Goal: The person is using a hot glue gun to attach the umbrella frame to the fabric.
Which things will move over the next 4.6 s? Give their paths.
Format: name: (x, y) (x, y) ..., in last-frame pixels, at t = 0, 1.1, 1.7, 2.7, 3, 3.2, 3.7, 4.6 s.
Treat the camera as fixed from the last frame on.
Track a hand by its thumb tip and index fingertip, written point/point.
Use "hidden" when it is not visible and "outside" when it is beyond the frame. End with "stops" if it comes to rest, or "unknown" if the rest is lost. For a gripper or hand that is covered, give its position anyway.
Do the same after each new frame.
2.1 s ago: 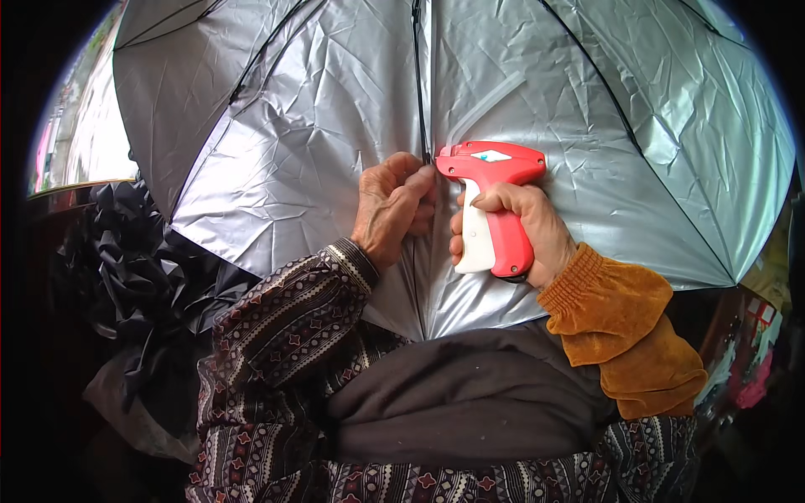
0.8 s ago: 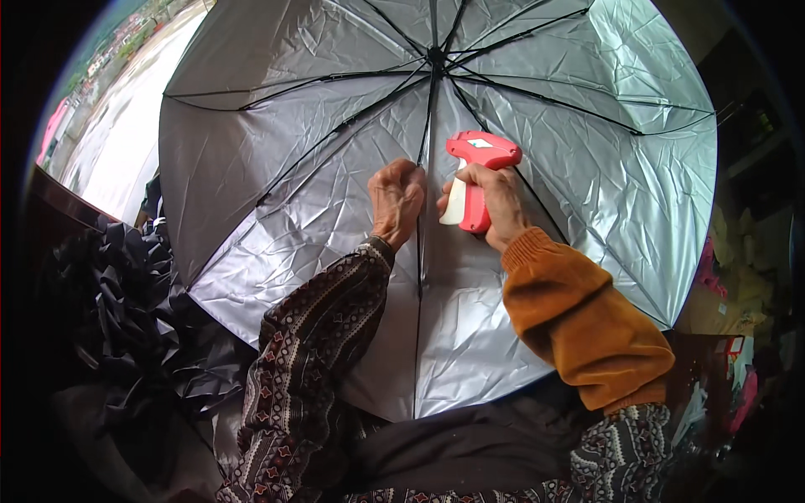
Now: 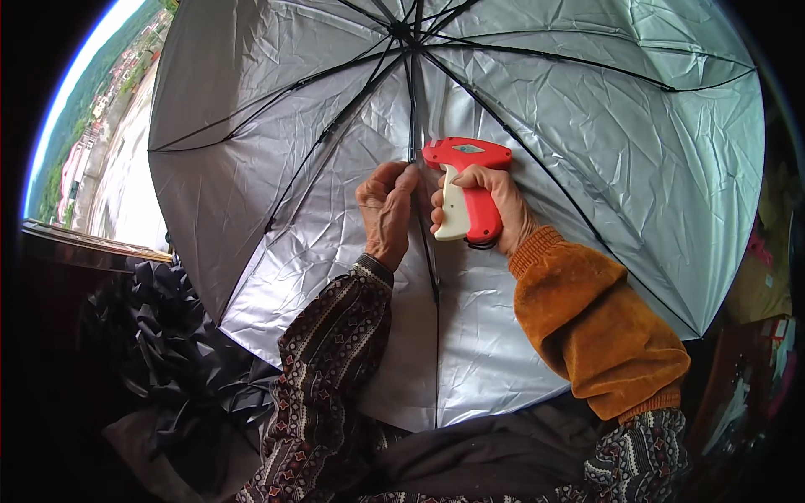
red and white tagging gun: (470, 176) (497, 222) (603, 147) (485, 304) (485, 299) (486, 300) (488, 155) (478, 162)
open silver umbrella: (434, 163) (437, 170) (447, 184) (436, 238) (437, 234) (437, 216) (433, 156) (437, 149)
left hand: (412, 170)/(418, 179) (386, 174)/(383, 172) (421, 258)/(423, 264) (439, 284)/(434, 306) (439, 285)/(436, 308) (442, 292)/(441, 310) (430, 159)/(425, 161) (423, 154)/(428, 155)
right hand: (461, 180)/(442, 180) (487, 232)/(477, 230) (589, 149)/(578, 142) (474, 312)/(462, 315) (470, 312)/(462, 312) (469, 314)/(469, 317) (473, 160)/(463, 164) (467, 158)/(449, 164)

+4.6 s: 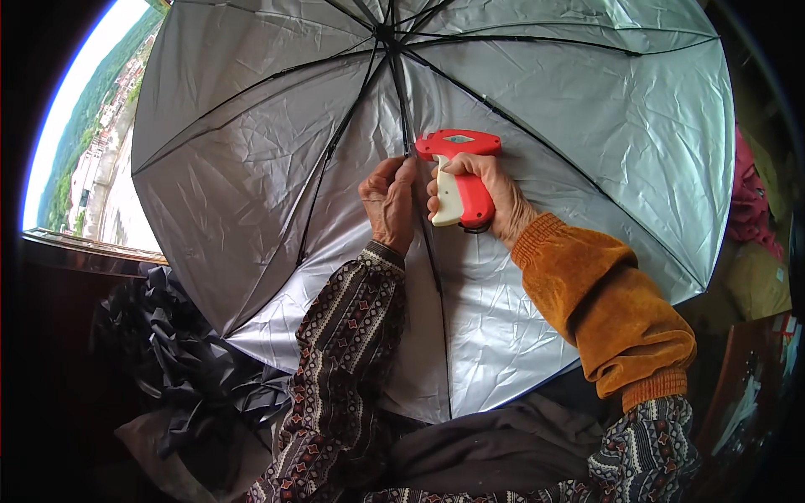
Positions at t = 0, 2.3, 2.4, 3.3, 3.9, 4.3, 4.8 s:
red and white tagging gun: (462, 167) (494, 185) (507, 169) (587, 161) (491, 289) (498, 291) (496, 296)
open silver umbrella: (425, 157) (416, 158) (420, 158) (450, 210) (443, 222) (445, 231) (446, 237)
left hand: (411, 163)/(417, 164) (342, 225)/(340, 225) (363, 222)/(361, 221) (454, 277)/(466, 288) (447, 279)/(452, 295) stops
right hand: (450, 164)/(435, 170) (479, 200)/(471, 199) (492, 180)/(485, 180) (571, 177)/(565, 174) (479, 317)/(475, 320) (486, 304)/(473, 308) (488, 306)/(472, 310)

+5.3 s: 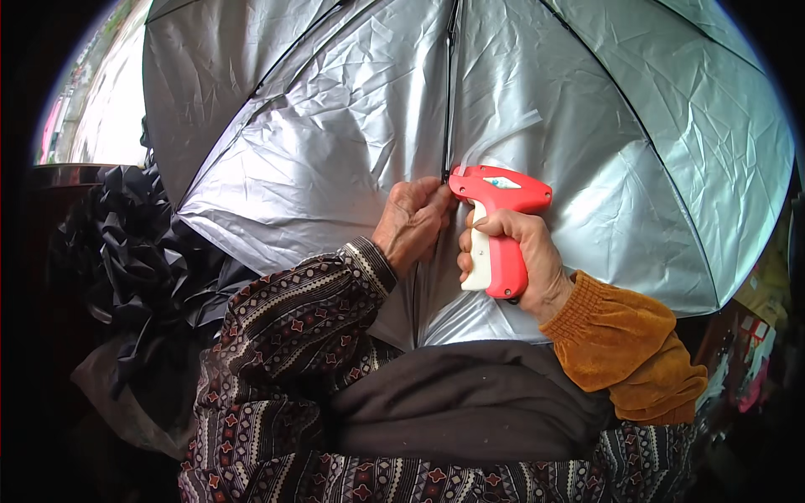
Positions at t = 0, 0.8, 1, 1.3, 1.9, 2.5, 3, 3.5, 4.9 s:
red and white tagging gun: (498, 214) (565, 78) (533, 65) (525, 68) (533, 66) (531, 51) (542, 113) (631, 50) (525, 220)
open silver umbrella: (459, 132) (495, 54) (494, 49) (484, 52) (484, 48) (475, 63) (461, 63) (494, 24) (483, 135)
left hand: (455, 186)/(458, 205) (477, 54)/(467, 63) (474, 49)/(471, 63) (468, 42)/(466, 60) (464, 41)/(463, 62) (474, 42)/(461, 62) (378, 41)/(371, 39) (386, 112)/(381, 126) (475, 187)/(474, 205)
right hand: (485, 223)/(471, 228) (546, 83)/(530, 86) (513, 63)/(505, 68) (509, 68)/(495, 68) (525, 65)/(501, 66) (514, 65)/(507, 69) (530, 121)/(515, 122) (612, 56)/(602, 55) (514, 227)/(493, 227)

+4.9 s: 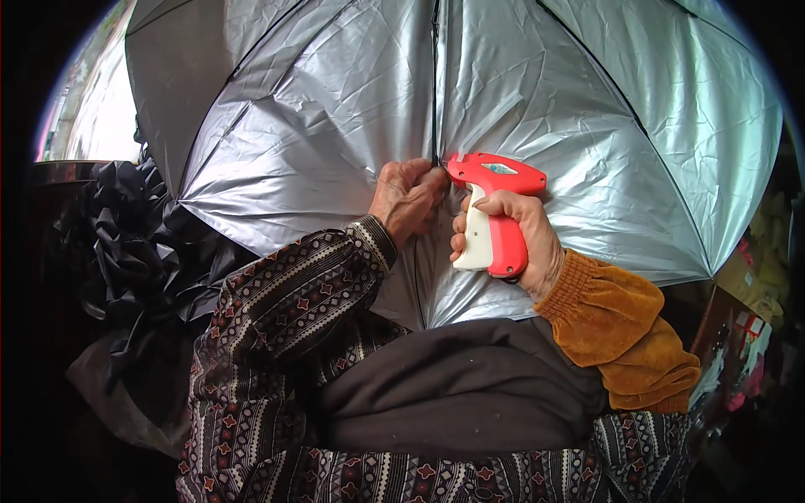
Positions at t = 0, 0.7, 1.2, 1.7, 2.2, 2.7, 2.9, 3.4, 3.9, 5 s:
red and white tagging gun: (496, 197) (493, 197) (515, 202) (501, 46) (505, 55) (507, 59) (508, 57) (500, 42) (528, 50) (603, 184)
open silver umbrella: (450, 119) (450, 124) (457, 62) (460, 40) (462, 39) (460, 42) (456, 46) (449, 61) (429, 42) (449, 97)
left hand: (446, 170)/(446, 187) (442, 172)/(441, 194) (440, 181)/(434, 196) (452, 37)/(445, 50) (453, 35)/(459, 54) (452, 37)/(459, 57) (448, 38)/(455, 57) (453, 34)/(457, 57) (454, 35)/(453, 48) (389, 75)/(394, 90)
right hand: (484, 204)/(464, 207) (479, 203)/(465, 205) (505, 205)/(490, 211) (486, 47)/(481, 49) (494, 53)/(475, 56) (495, 57)/(475, 59) (494, 56)/(475, 57) (486, 49)/(483, 55) (524, 70)/(524, 74) (590, 196)/(541, 161)

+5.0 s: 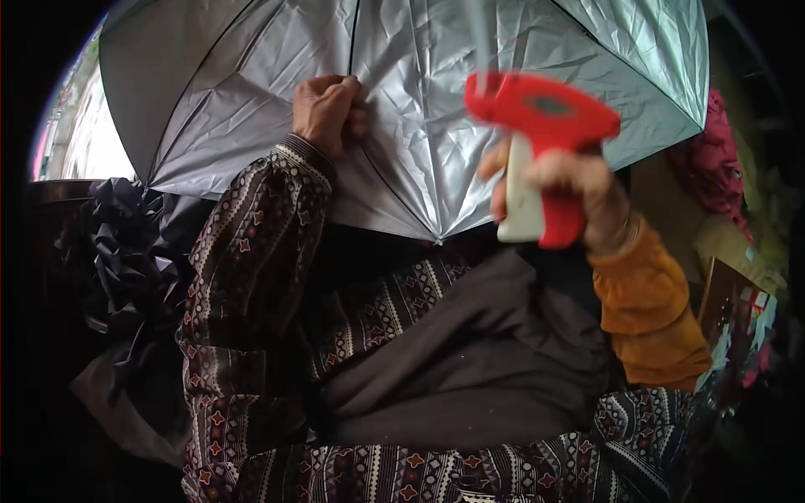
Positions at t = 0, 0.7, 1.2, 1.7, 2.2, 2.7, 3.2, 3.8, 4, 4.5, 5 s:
red and white tagging gun: (547, 138) (576, 92) (582, 63) (548, 98) (455, 144) (484, 136) (455, 166) (526, 107) (562, 86) (553, 56) (508, 115)
open silver umbrella: (409, 88) (437, 84) (446, 42) (409, 102) (408, 98) (409, 101) (403, 119) (416, 112) (416, 112) outside (421, 45)
left hand: (348, 74)/(355, 88) (373, 126)/(328, 105) (441, 102)/(421, 73) (332, 241)/(350, 204) (339, 227)/(345, 211) (341, 234)/(347, 220) (341, 249)/(349, 233) (353, 251)/(368, 236) (432, 144)/(428, 158) (514, 129)/(522, 147) (424, 144)/(425, 164)
right hand: (532, 149)/(485, 128) (578, 126)/(523, 119) (573, 76)/(541, 85) (535, 117)/(512, 119) (449, 192)/(428, 148) (477, 178)/(459, 135) (453, 227)/(425, 195) (508, 143)/(485, 120) (536, 96)/(516, 91) (539, 61)/(525, 65) (498, 118)/(487, 127)

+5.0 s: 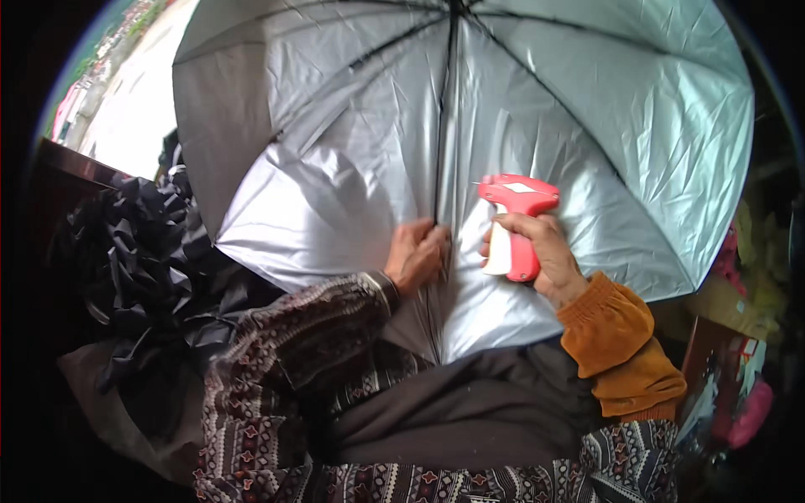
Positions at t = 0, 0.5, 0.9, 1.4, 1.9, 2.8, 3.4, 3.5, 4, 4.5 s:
red and white tagging gun: (517, 214) (495, 250) (493, 257) (497, 252) (493, 252) (527, 129) (503, 129) stops
open silver umbrella: (459, 151) (457, 178) (454, 189) (461, 190) (464, 193) (476, 117) stops
left hand: (445, 228)/(443, 245) (451, 235)/(456, 251) (451, 232)/(452, 251) (456, 232)/(456, 247) (454, 231)/(454, 249) (461, 128)/(453, 133) (460, 112)/(462, 131) stops
right hand: (509, 217)/(499, 221) (478, 263)/(472, 267) (479, 262)/(467, 271) (484, 259)/(472, 269) (479, 259)/(467, 269) (514, 130)/(504, 136) (490, 131)/(477, 135) (500, 130)/(484, 132) stops

